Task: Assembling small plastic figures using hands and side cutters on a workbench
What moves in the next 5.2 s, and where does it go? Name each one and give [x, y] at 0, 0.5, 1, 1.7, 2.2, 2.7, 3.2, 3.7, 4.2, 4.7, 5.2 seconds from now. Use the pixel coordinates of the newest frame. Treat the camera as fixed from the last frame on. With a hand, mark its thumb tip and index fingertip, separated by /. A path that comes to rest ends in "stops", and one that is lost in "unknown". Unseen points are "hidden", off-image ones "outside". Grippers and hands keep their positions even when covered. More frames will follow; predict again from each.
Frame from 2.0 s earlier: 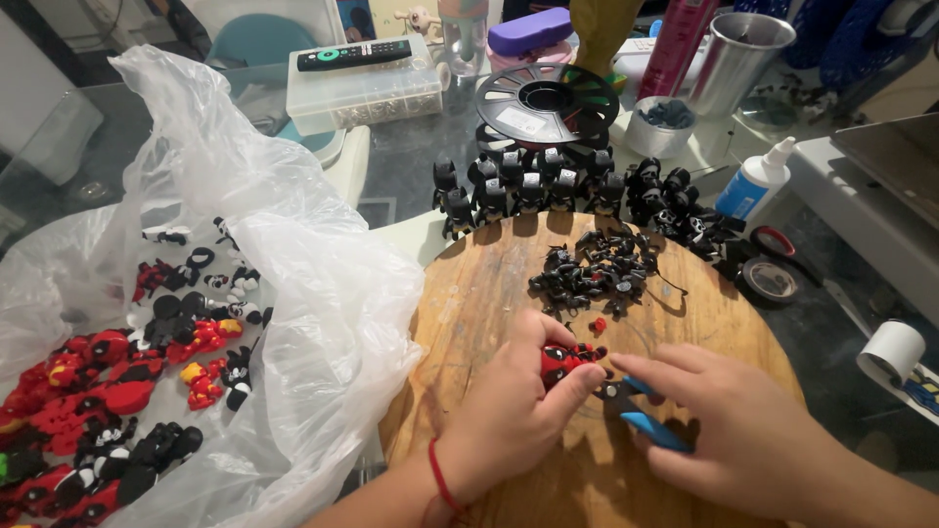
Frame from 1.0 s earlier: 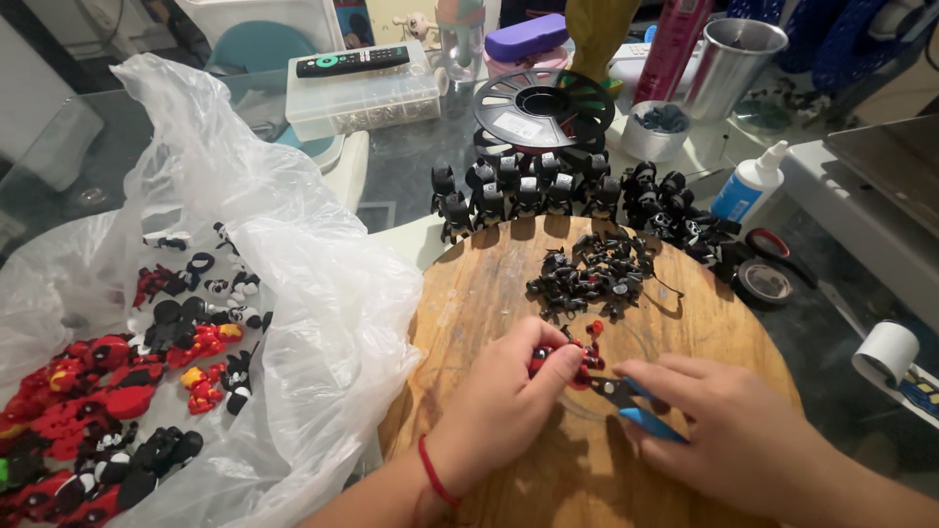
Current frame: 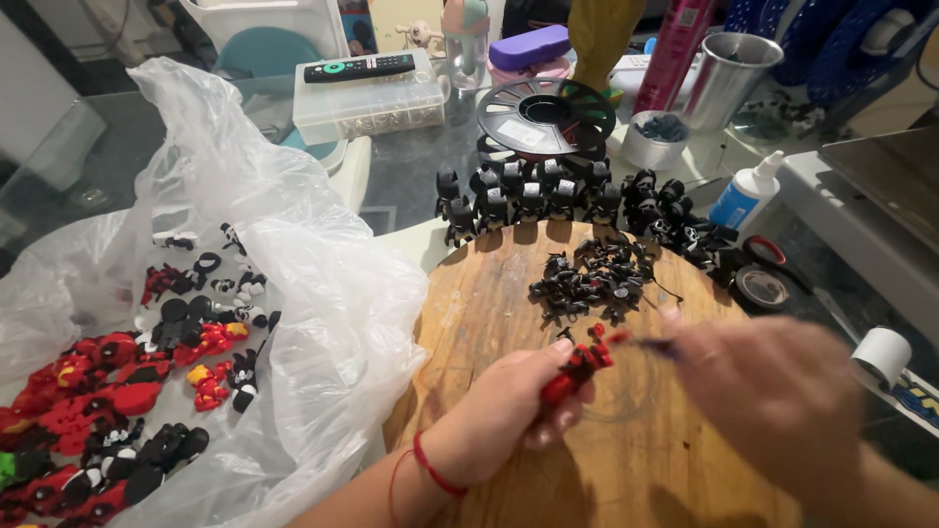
red and black plastic figure: [575, 371] [538, 336] [541, 320] [567, 339] [567, 340] [569, 343] [567, 341] [561, 329] [574, 339] [545, 326] [577, 339]
blue-handled side cutters: [663, 348] [668, 329] [651, 354] [647, 371] [641, 381] [651, 399] [650, 389] [639, 370] [647, 383] [656, 364] [633, 380]
left hand: [568, 344]/[586, 401] [531, 312]/[556, 338] [536, 316]/[546, 319] [579, 359]/[568, 345] [580, 366]/[571, 340] [584, 367]/[572, 342] [581, 364]/[578, 336] [569, 348]/[575, 327] [585, 360]/[591, 342] [533, 320]/[564, 303] [596, 381]/[582, 343]
right hand: [663, 340]/[670, 324] [652, 338]/[657, 277] [636, 380]/[633, 301] [624, 419]/[604, 348] [628, 425]/[597, 366] [642, 425]/[601, 389] [635, 423]/[609, 373] [629, 414]/[611, 356] [629, 419]/[610, 368] [633, 385]/[623, 333] [622, 382]/[603, 317]

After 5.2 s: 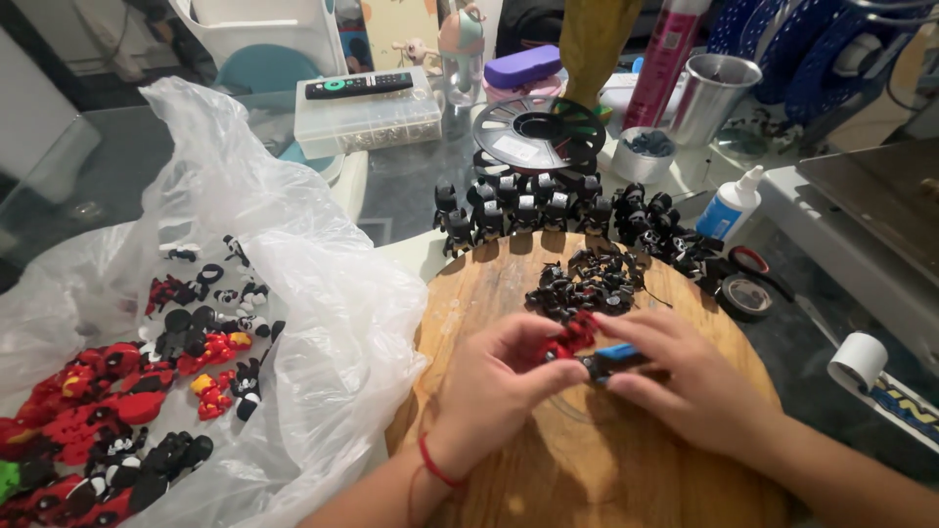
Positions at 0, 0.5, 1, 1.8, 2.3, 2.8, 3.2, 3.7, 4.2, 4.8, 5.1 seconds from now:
red and black plastic figure: [569, 339] [597, 358] [593, 351] [587, 371] [599, 396] [600, 393] [587, 380] [586, 384] [578, 373] [580, 369] [593, 375]
blue-handled side cutters: [616, 365] [637, 381] stops
left hand: [586, 377]/[574, 342] [600, 394]/[593, 352] [576, 370]/[583, 334] [596, 376]/[601, 373] [593, 376]/[588, 383] [595, 380]/[596, 386] [605, 398]/[615, 370] [605, 401]/[616, 369] [600, 389]/[604, 363] [596, 389]/[602, 337] [593, 389]/[609, 352]
right hand: [612, 380]/[594, 318] [625, 354]/[612, 367] [621, 363]/[613, 358] [612, 374]/[603, 370] [614, 366]/[601, 376] [618, 384]/[610, 374] [621, 378]/[617, 366] [626, 384]/[618, 372] [619, 381]/[618, 371] [611, 383]/[608, 378] [616, 370]/[618, 381]

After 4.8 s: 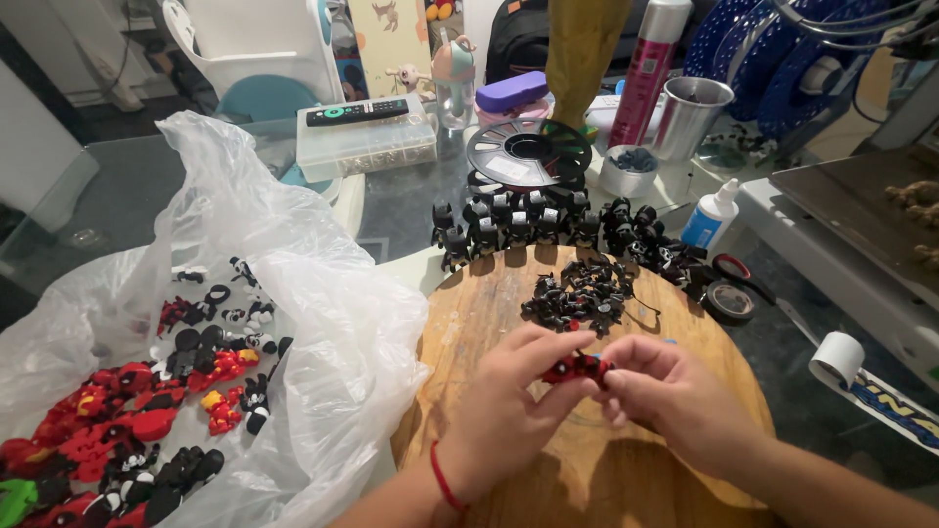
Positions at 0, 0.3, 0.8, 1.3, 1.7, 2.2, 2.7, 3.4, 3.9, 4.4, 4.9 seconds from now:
red and black plastic figure: [574, 368] [586, 374] [580, 365] [578, 369] [572, 383] [575, 382] [577, 378] [578, 376] [590, 379] [554, 338] [479, 309]
left hand: [589, 384]/[592, 336] [586, 385]/[598, 349] [592, 384]/[582, 363] [591, 383]/[587, 356] [587, 387]/[589, 386] [588, 382]/[588, 383] [592, 380]/[590, 381] [588, 379]/[592, 378] [576, 358]/[584, 348] [558, 357]/[536, 311] [482, 318]/[489, 283]
right hand: [604, 382]/[601, 378] [608, 369]/[610, 380] [611, 391]/[594, 351] [622, 374]/[606, 376] [609, 404]/[609, 381] [612, 402]/[607, 383] [613, 399]/[606, 380] [610, 397]/[608, 379] [609, 401]/[616, 384] [645, 358]/[653, 340] [666, 336]/[673, 318]

